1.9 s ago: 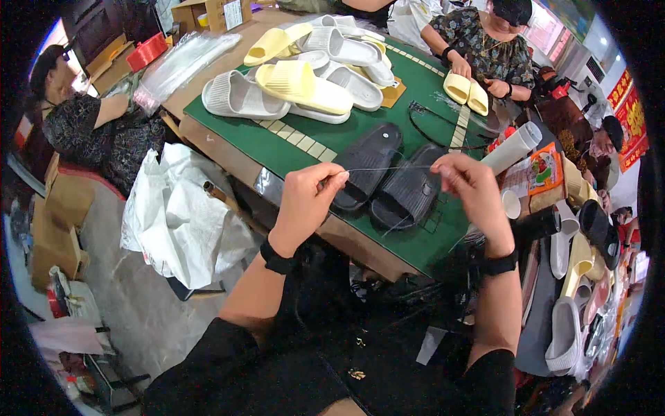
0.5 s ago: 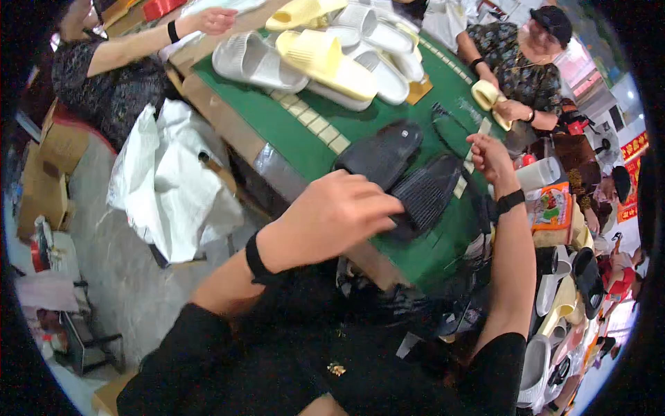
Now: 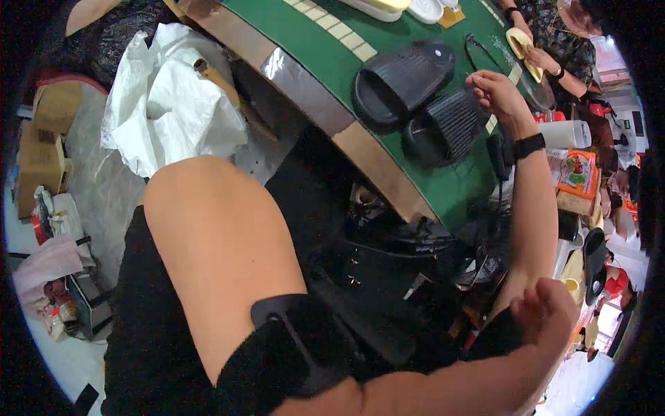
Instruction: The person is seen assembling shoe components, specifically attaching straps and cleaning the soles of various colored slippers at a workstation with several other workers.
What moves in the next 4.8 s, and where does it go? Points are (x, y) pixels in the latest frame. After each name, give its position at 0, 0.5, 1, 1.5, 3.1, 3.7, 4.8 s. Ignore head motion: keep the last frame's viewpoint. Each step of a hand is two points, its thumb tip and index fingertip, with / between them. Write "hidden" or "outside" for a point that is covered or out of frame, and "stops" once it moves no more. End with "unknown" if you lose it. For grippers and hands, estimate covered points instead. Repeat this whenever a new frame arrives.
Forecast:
thin clear plastic tie: (463, 85) (462, 80) (454, 80) (452, 79) (447, 73) (445, 91) (444, 97)
left hand: (448, 356)/(470, 320) (428, 365)/(453, 331) (374, 111)/(398, 108) (390, 118)/(406, 118) (394, 125)/(404, 121) (407, 126)/(416, 124) (423, 143)/(419, 137)
right hand: (486, 79)/(481, 86) (469, 84)/(469, 91) (464, 88)/(462, 93) (459, 85)/(457, 87) (458, 86)/(454, 89) (456, 84)/(452, 90) (461, 87)/(451, 83)

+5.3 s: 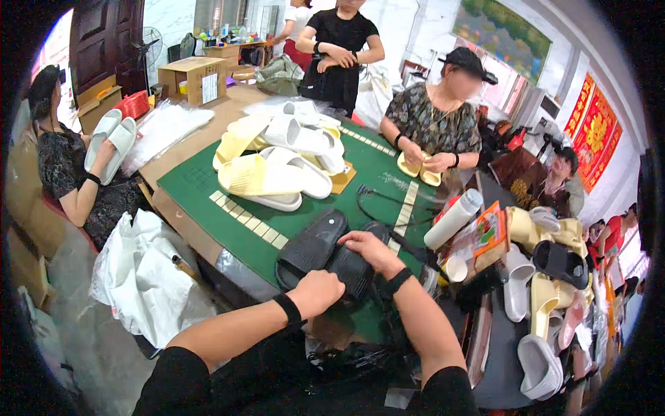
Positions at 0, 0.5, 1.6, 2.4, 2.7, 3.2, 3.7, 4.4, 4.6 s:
thin clear plastic tie: hidden hidden (339, 259) (330, 270) (321, 272) stops
left hand: (332, 294)/(328, 293) (332, 293)/(329, 289) (330, 254)/(328, 252) (325, 268)/(325, 266) (317, 266)/(317, 266) (314, 264)/(315, 265) (315, 269)/(315, 269) stops
right hand: (346, 244)/(340, 243) (359, 235)/(359, 229) (354, 253)/(352, 254) (332, 275)/(335, 274) (327, 276)/(329, 275) stops

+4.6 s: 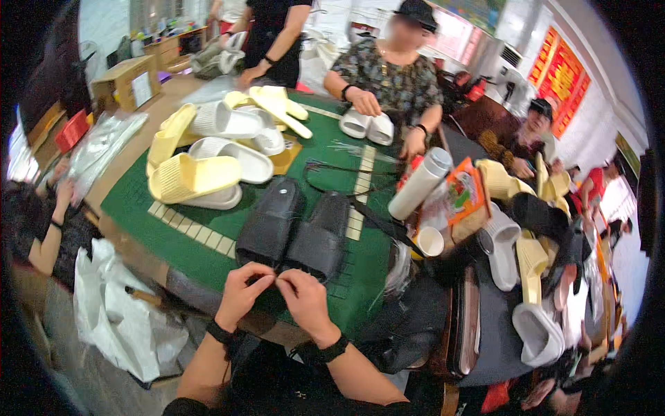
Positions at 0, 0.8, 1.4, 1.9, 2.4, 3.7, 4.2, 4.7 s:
left hand: (270, 279)/(271, 276) (281, 275)/(282, 272) (281, 278)/(281, 274) (270, 275)/(270, 275) (266, 272)/(266, 272) (270, 279)/(270, 277) (261, 271)/(262, 272) (257, 268)/(258, 269)
right hand: (280, 280)/(283, 279) (293, 277)/(294, 275) (294, 278)/(295, 275) (285, 280)/(288, 275) stops

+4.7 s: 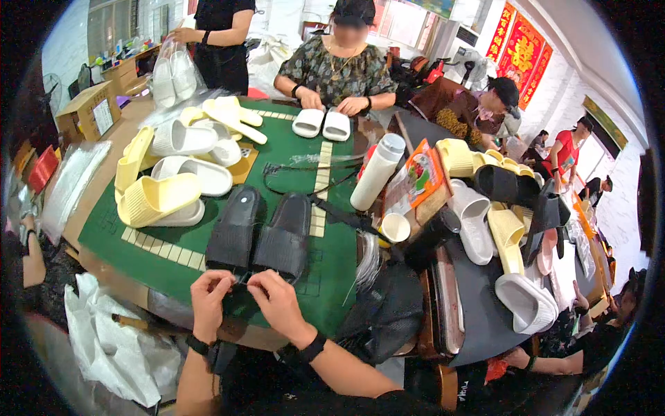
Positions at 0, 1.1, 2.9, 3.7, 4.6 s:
black slipper with white sticker: (234, 230) (234, 230) (244, 239) (174, 161) (153, 163)
black slipper: (283, 238) (283, 238) (287, 247) (202, 217) (193, 187)
thin clear plastic tie: hidden hidden (368, 335) (355, 321) hidden
left hand: (226, 278)/(227, 279) (231, 280)/(232, 278) (287, 243)/(277, 219) (194, 197)/(185, 159) (168, 200)/(164, 173)
right hand: (252, 287)/(254, 282) (253, 289)/(255, 285) (414, 334)/(396, 348) (378, 332)/(364, 346) (544, 319)/(528, 326)

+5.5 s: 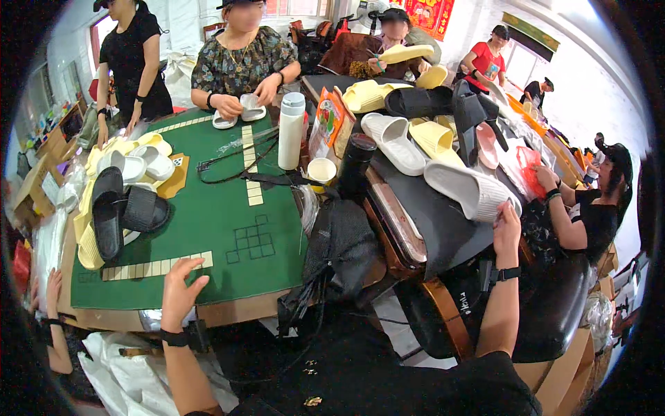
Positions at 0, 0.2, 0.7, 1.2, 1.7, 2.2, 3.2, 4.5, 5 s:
white ribbed slipper: (472, 190) (467, 165) (282, 160) (258, 209) (268, 225) (231, 243) (238, 239) stops
white ribbed slipper: hidden (445, 189) (362, 258) (254, 284) (227, 270) (195, 254) stops
thin clear plastic tie: hidden hidden hidden hidden (316, 224) (290, 238) (225, 275) (231, 182) (247, 208)
left hand: (203, 279)/(200, 260) (216, 287)/(213, 267) (234, 292)/(226, 253) (211, 285)/(190, 256) (244, 280)/(221, 266) (201, 252)/(187, 242) (215, 295)/(217, 286) (185, 279)/(182, 272) (185, 280)/(182, 273)
right hand: (509, 202)/(502, 207) (516, 200)/(508, 203) (421, 173)/(405, 186) (315, 218)/(303, 221) (332, 235)/(317, 238) (255, 272)/(251, 284) (234, 256)/(231, 263) (232, 168)/(233, 172) (247, 194)/(250, 197)

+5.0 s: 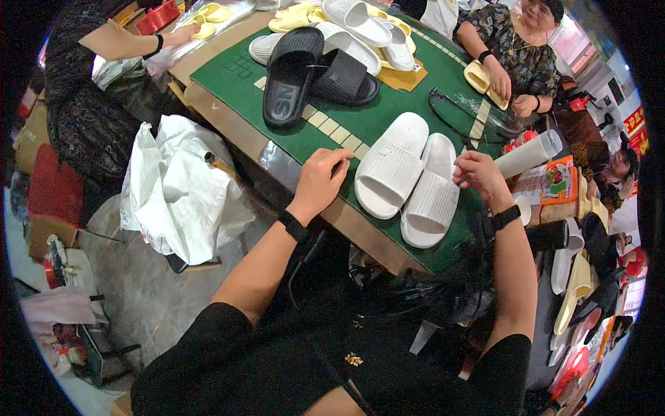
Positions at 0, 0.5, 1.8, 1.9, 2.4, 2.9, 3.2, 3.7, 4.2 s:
thin clear plastic tie: (447, 166) (434, 172) (428, 172) (426, 169) (413, 183) (397, 198) (394, 212) (383, 197) (383, 200)
left hand: (346, 162)/(349, 155) (358, 191)/(370, 184) (407, 231)/(412, 228) (408, 228)/(410, 224) (403, 188)/(402, 191) (385, 183)/(389, 185) (390, 203)/(393, 202) (367, 176)/(371, 175) (376, 191)/(380, 189)
right hand: (458, 158)/(457, 162) (444, 174)/(443, 176) (437, 172)/(434, 173) (440, 165)/(439, 163) (408, 206)/(407, 197) (417, 206)/(417, 199) (404, 211)/(402, 208) (396, 207)/(396, 207) (388, 208)/(389, 210)

